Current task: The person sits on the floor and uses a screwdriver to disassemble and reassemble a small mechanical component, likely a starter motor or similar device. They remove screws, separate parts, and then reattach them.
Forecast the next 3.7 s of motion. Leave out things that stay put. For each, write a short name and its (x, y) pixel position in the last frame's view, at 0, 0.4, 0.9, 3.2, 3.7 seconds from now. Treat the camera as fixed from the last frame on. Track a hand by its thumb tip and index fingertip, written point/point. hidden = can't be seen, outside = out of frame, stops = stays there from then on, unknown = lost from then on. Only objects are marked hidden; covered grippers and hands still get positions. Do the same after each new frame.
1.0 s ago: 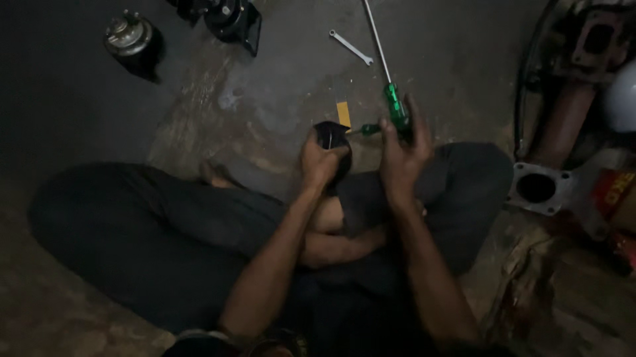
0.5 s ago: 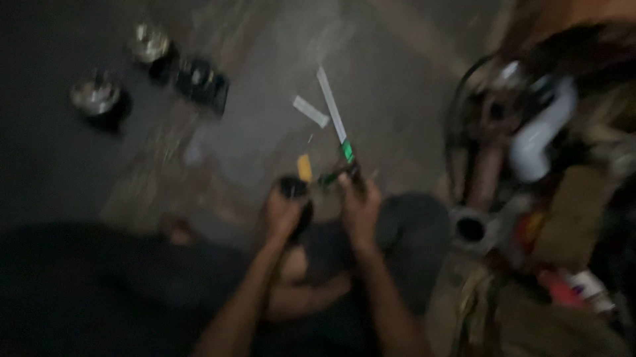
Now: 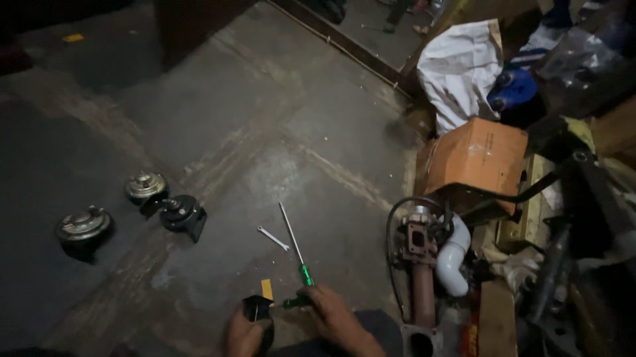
short green-handled screwdriver: (292, 302) (295, 305) (296, 301) (275, 298) (275, 298)
left hand: (272, 316)/(265, 295) (276, 308)/(271, 284) (274, 308)/(271, 281) unknown
right hand: (303, 307)/(302, 292) (317, 309)/(307, 294) (302, 304)/(308, 298) (286, 274)/(287, 261) (280, 243)/(281, 241)

